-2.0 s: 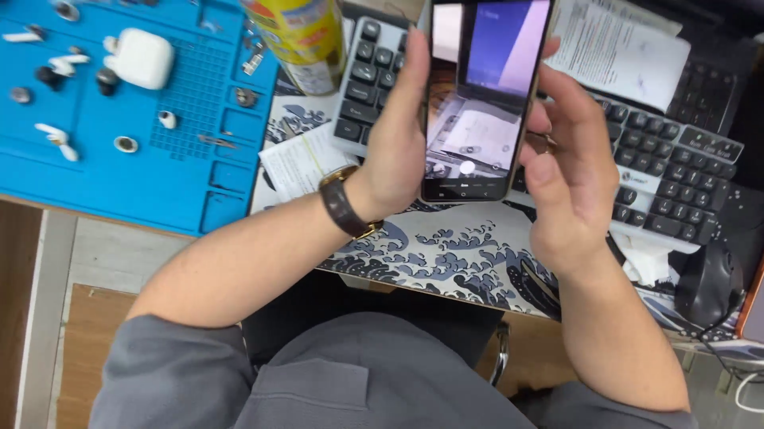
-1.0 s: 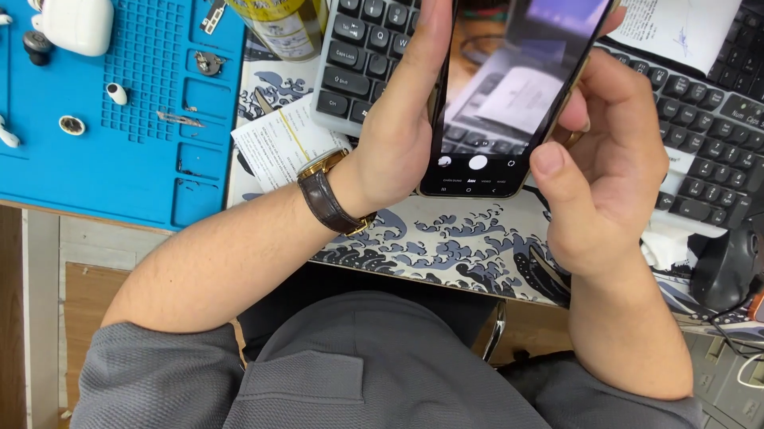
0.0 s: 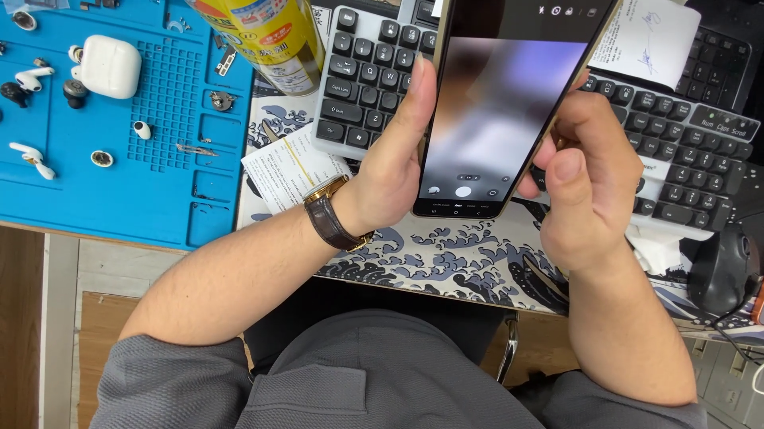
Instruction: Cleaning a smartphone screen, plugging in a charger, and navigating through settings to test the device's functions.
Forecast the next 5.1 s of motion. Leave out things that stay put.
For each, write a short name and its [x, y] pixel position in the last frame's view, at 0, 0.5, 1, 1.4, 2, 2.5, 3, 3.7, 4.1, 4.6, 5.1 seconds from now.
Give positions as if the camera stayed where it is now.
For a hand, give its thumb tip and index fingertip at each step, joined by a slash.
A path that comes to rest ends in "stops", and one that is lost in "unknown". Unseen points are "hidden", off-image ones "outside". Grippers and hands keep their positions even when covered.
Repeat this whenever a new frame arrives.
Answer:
flip smartphone in yellow-green case: [501, 95] [503, 98] [501, 98] [496, 101] [496, 106] [487, 106] [478, 109] [475, 111] [515, 122] [505, 112] [511, 120]
left hand: [424, 109]/[465, 89] [428, 124]/[433, 70] [429, 123]/[431, 69] [426, 59]/[538, 131] [429, 60]/[540, 107] [424, 60]/[501, 56] [411, 59]/[480, 40] [413, 58]/[493, 50] [458, 91]/[527, 123] [448, 68]/[553, 112] [446, 104]/[457, 67]
right hand: [563, 156]/[538, 146] [565, 155]/[540, 149] [563, 152]/[538, 145] [578, 139]/[533, 116] [577, 137]/[534, 111] [469, 187]/[525, 98] [473, 213]/[516, 92] [537, 176]/[529, 90] [562, 199]/[629, 28] [615, 211]/[604, 55] [572, 199]/[607, 30]

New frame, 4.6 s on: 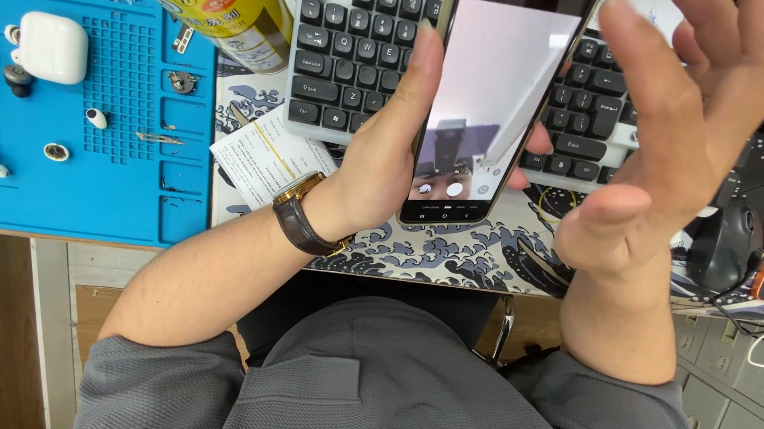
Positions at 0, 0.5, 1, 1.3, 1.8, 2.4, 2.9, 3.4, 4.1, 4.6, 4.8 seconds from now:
flip smartphone in yellow-green case: [495, 89] [503, 97] [474, 89] [491, 100] [495, 96] [499, 102] [499, 99] [493, 100] [536, 78] [521, 96] [521, 99]
left hand: [425, 40]/[550, 87] [430, 81]/[443, 37] [409, 32]/[506, 19] [436, 58]/[500, 89] [427, 76]/[517, 79] [436, 100]/[481, 75] [425, 43]/[559, 96] [423, 44]/[543, 107] [539, 148]/[560, 25] [557, 156]/[535, 64] [564, 161]/[530, 67]
right hand: [620, 204]/[609, 17] [572, 189]/outside [498, 173]/[571, 8] [550, 157]/[554, 23] [581, 161]/[614, 9] [570, 164]/[595, 19] [598, 179]/[601, 50] [552, 189]/[578, 38] outside/[501, 403] outside/[463, 397] outside/[459, 403]

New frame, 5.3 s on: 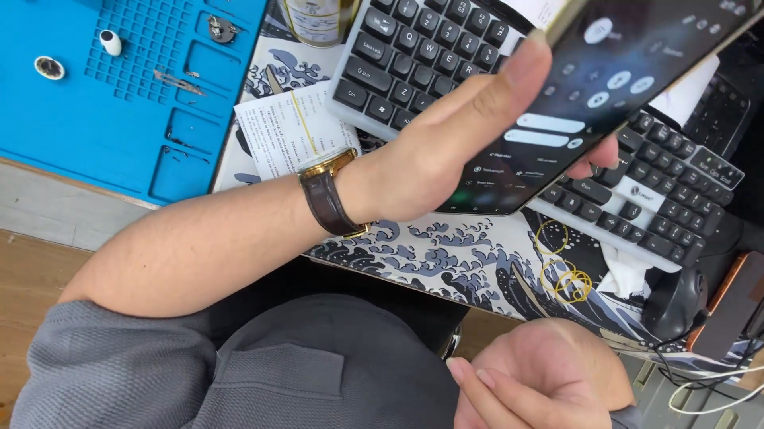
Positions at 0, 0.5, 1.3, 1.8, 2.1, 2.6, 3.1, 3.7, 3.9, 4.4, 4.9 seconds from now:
flip smartphone in yellow-green case: [571, 93] [573, 86] [650, 148] [615, 162] [612, 164] [604, 165] [589, 182] [588, 170] [590, 170] [584, 169] [593, 174]
left hand: [529, 55]/[616, 149] [526, 19]/[639, 93] [605, 117]/[630, 212] [566, 108]/[632, 181] [579, 109]/[636, 181] [566, 96]/[643, 164] [558, 89]/[641, 172] [569, 92]/[648, 185] [568, 95]/[645, 205] [566, 95]/[645, 197] [571, 95]/[650, 199]
right hand: outside/[454, 402] [465, 401]/[464, 357] outside [713, 176]/[725, 85] [730, 159]/[714, 80] outside/[702, 68] [711, 170]/[716, 87] [690, 152]/[712, 80] [693, 152]/[721, 77] [689, 148]/[714, 80] [696, 157]/[722, 90]

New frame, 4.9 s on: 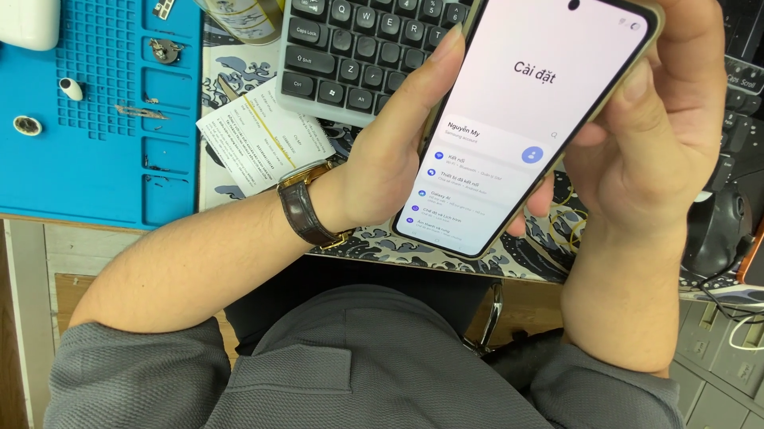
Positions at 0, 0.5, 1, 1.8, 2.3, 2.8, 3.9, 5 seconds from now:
flip smartphone in yellow-green case: [516, 122] [525, 135] [523, 128] [502, 93] [510, 107] [517, 126] [510, 136] [513, 129]
left hand: [450, 43]/[568, 138] [450, 47]/[576, 148] [446, 49]/[568, 148] [430, 31]/[494, 129] [429, 28]/[567, 112] [448, 30]/[567, 145] [455, 26]/[575, 138] [440, 26]/[596, 148]
right hand: [633, 77]/outside [638, 91]/[648, 11] [630, 97]/[643, 13] [591, 129]/[601, 52] [601, 109]/[615, 30] [607, 102]/[624, 18] [628, 103]/[652, 20] [587, 86]/outside

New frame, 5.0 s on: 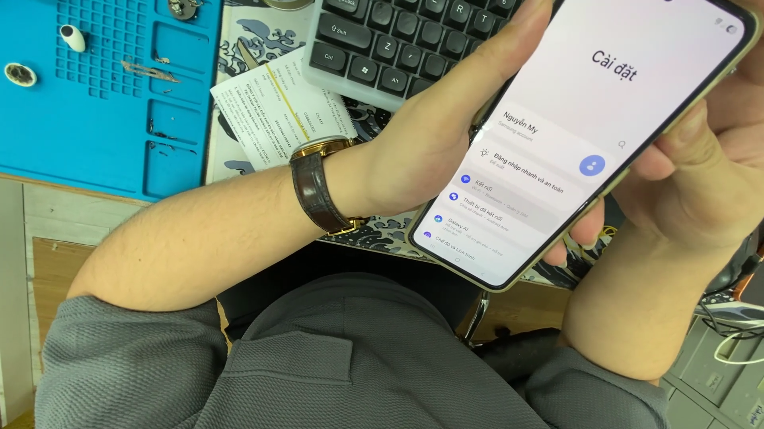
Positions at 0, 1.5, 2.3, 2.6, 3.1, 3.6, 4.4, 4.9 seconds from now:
flip smartphone in yellow-green case: [571, 133] [588, 134] [580, 145] [578, 141] [568, 119] stops
left hand: [530, 13]/[661, 162] [555, 65]/[633, 173] [525, 33]/[638, 153] [522, 31]/[638, 113] [527, 31]/[637, 124] [531, 38]/[623, 152] [528, 43]/[628, 142] [529, 41]/[624, 154]
right hand: [655, 95]/outside [644, 93]/outside [760, 100]/[674, 58] [743, 97]/[686, 42] [717, 66]/outside [720, 65]/outside [715, 67]/outside [719, 64]/outside

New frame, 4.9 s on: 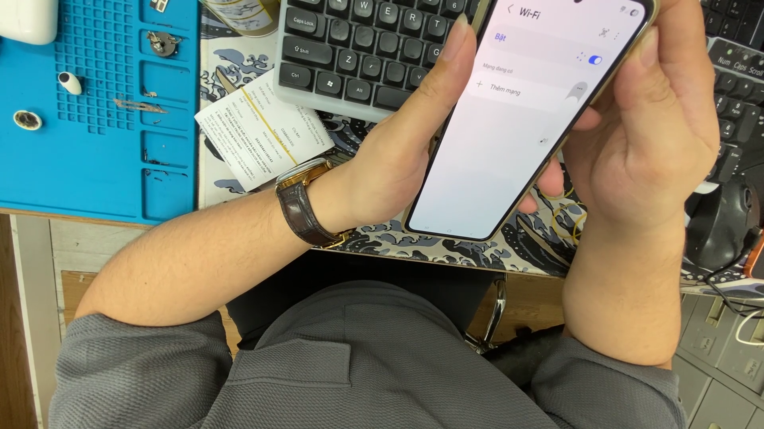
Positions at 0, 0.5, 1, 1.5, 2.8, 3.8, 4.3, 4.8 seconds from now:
flip smartphone in yellow-green case: [519, 110] [519, 110] [519, 110] [520, 130] [474, 86] [482, 90] [493, 104] [484, 117]
left hand: [459, 39]/[572, 135] [458, 39]/[574, 130] [458, 38]/[573, 133] [482, 60]/[580, 149] [405, 6]/[562, 51] [416, 18]/[471, 107] [428, 27]/[551, 105] [419, 43]/[543, 113]
right hand: [649, 40]/outside [645, 41]/outside [646, 38]/outside [646, 40]/[624, 16] [509, 146]/outside [517, 117]/outside [554, 77]/outside [620, 142]/[677, 22]

